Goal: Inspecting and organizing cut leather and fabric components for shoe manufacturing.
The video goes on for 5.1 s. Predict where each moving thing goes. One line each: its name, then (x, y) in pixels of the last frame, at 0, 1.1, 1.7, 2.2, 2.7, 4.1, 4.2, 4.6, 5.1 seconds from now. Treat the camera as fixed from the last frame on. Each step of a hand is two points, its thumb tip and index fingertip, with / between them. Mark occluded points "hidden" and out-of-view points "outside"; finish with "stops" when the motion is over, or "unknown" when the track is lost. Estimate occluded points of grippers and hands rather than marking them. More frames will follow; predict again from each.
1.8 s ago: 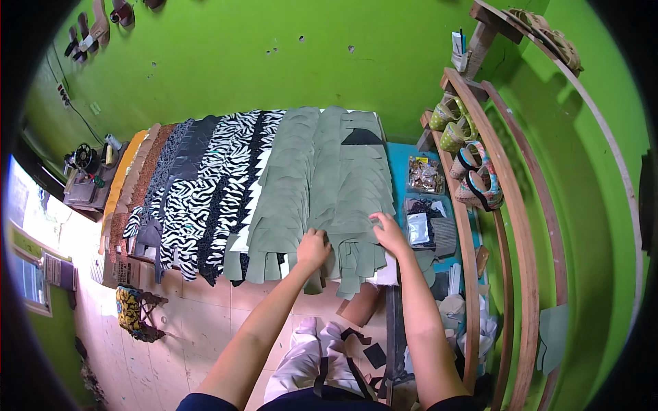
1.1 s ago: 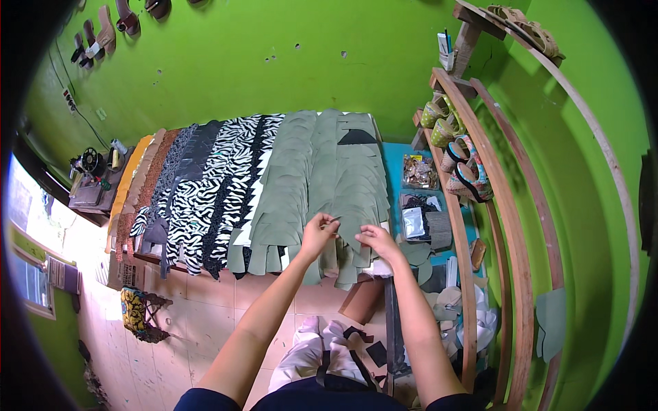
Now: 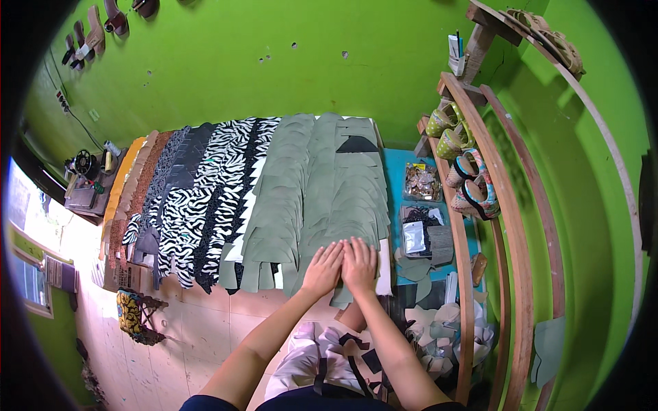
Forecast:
green U-shaped leather piece: hidden hidden hidden hidden hidden (373, 359) (378, 349) (389, 352) (407, 351)
left hand: (338, 266)/(341, 248) (336, 263)/(336, 245) (333, 295)/(344, 283) (363, 344)/(375, 340) (395, 329)/(409, 323) (380, 352)/(393, 353) (379, 349)/(386, 346) (392, 342)/(390, 340) (400, 344)/(399, 340)
right hand: (343, 256)/(348, 241) (339, 258)/(349, 238) (343, 292)/(360, 286) (372, 370)/(389, 368) (410, 340)/(424, 340) (383, 353)/(384, 348) (386, 355)/(386, 348) (398, 366)/(405, 360) (416, 368)/(426, 368)

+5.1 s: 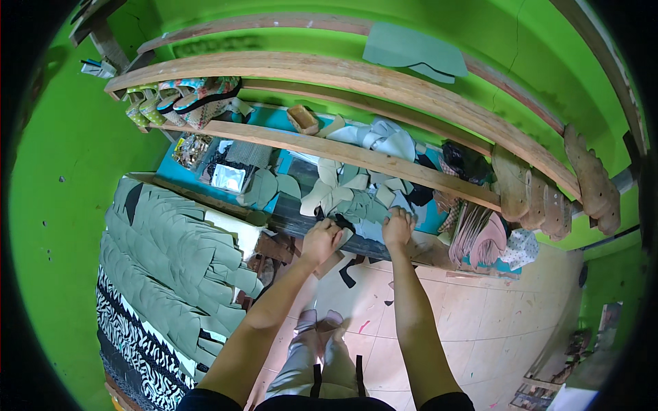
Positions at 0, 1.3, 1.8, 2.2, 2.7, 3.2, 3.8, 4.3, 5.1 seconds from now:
green U-shaped leather piece: (358, 226) (228, 227) (198, 255) (210, 258) (199, 251) (194, 261) (208, 262) stops
left hand: (341, 234)/(337, 232) (212, 237)/(214, 237) (190, 275)/(193, 275) (202, 275)/(203, 276) (191, 265)/(184, 265) (188, 261)/(187, 261) (208, 277)/(204, 280) (207, 272)/(189, 267) (202, 264)/(184, 260)
right hand: (387, 220)/(392, 209) (234, 221)/(235, 212) (200, 239)/(206, 231) (213, 242)/(216, 234) (183, 232)/(191, 227) (176, 260)/(183, 250) (209, 251)/(205, 244) (211, 257)/(204, 254) (203, 258)/(187, 246)

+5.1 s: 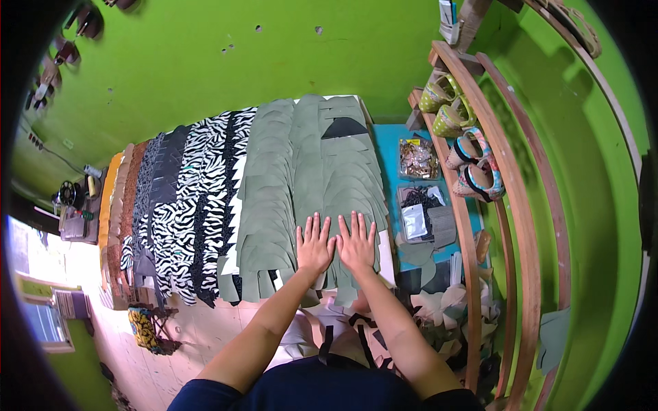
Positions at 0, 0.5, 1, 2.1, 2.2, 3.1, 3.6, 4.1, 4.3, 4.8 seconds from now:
green U-shaped leather piece: hidden hidden hidden (433, 293) (432, 292) (425, 319) (418, 315) (409, 321) (403, 323) (420, 325)
left hand: (334, 238)/(327, 218) (329, 233)/(325, 212) (367, 328)/(383, 319) (426, 287)/(429, 278) (434, 283)/(437, 275) (421, 304)/(425, 300) (418, 317)/(418, 318) (398, 329)/(395, 325) (401, 318)/(407, 309) (418, 321)/(418, 315)
right hand: (340, 236)/(342, 216) (360, 248)/(372, 229) (365, 330)/(376, 321) (426, 320)/(435, 315) (429, 318)/(440, 314) (432, 329)/(431, 330) (441, 347)/(438, 345) (408, 325)/(416, 321) (401, 329)/(407, 322) (421, 330)/(428, 329)

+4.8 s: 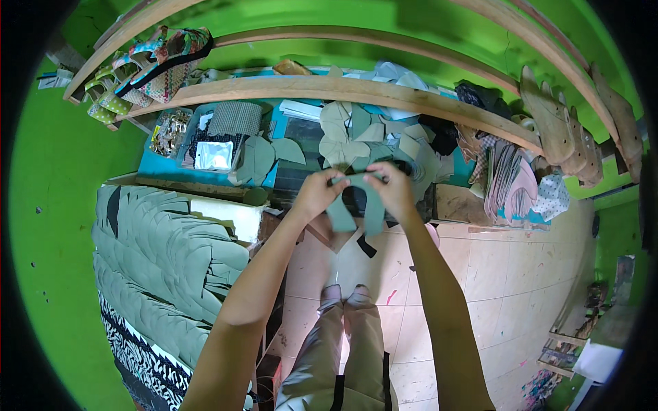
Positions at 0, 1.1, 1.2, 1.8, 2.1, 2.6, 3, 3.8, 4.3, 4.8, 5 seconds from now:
green U-shaped leather piece: (356, 181) (373, 181) (375, 179) (308, 250) (216, 276) (204, 261) (189, 252) (207, 268) (200, 272) stops
left hand: (347, 183)/(341, 180) (352, 185)/(348, 181) (355, 186)/(350, 182) (286, 274)/(284, 269) (209, 305)/(210, 299) (198, 283)/(197, 280) (188, 268)/(189, 264) (205, 283)/(200, 286) (197, 272)/(174, 267) stops
right hand: (364, 181)/(367, 169) (407, 170)/(406, 159) (406, 171)/(402, 160) (327, 242)/(326, 225) (238, 258)/(238, 244) (213, 245)/(216, 232) (180, 236)/(181, 241) (210, 249)/(207, 243) (197, 269)/(176, 257) (199, 262)/(180, 249) (196, 265)/(178, 251)

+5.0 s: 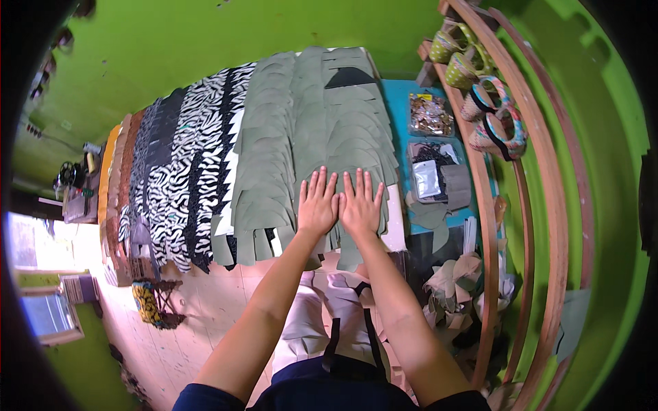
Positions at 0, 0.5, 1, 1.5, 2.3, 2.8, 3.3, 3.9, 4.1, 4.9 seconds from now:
green U-shaped leather piece: hidden hidden hidden hidden (450, 286) (452, 280) (453, 285) (420, 304) (410, 284) (380, 302)
left hand: (337, 196)/(333, 174) (337, 194)/(347, 175) (400, 298)/(419, 294) (399, 312)/(407, 309) (437, 256)/(446, 252) (439, 252)/(453, 246) (444, 277)/(459, 268) (406, 301)/(409, 299) (403, 290)/(403, 286) (392, 297)/(396, 294)
right hand: (342, 194)/(347, 173) (359, 194)/(372, 178) (407, 291)/(425, 283) (399, 312)/(401, 310) (438, 307)/(442, 308) (460, 295)/(470, 294) (466, 296)/(465, 289) (442, 303)/(440, 298) (419, 300)/(427, 299) (384, 310)/(393, 301)

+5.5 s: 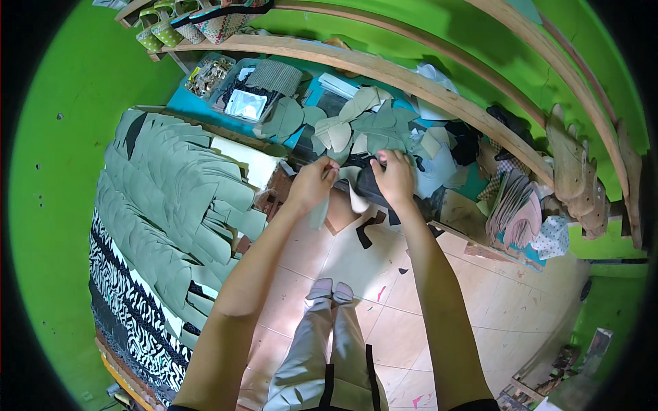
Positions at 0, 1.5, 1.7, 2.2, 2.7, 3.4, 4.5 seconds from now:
green U-shaped leather piece: (347, 174) (315, 187) (304, 198) (205, 212) (191, 188) (186, 218) (204, 208)
left hand: (334, 171)/(333, 167) (303, 206)/(299, 199) (292, 227)/(288, 216) (196, 239)/(193, 234) (177, 217)/(179, 216) (170, 217)/(178, 213) (213, 226)/(196, 218)
right hand: (371, 163)/(377, 156) (328, 178)/(328, 173) (318, 179)/(318, 172) (218, 189)/(223, 176) (200, 159)/(200, 157) (159, 188)/(157, 190) (217, 200)/(205, 195)

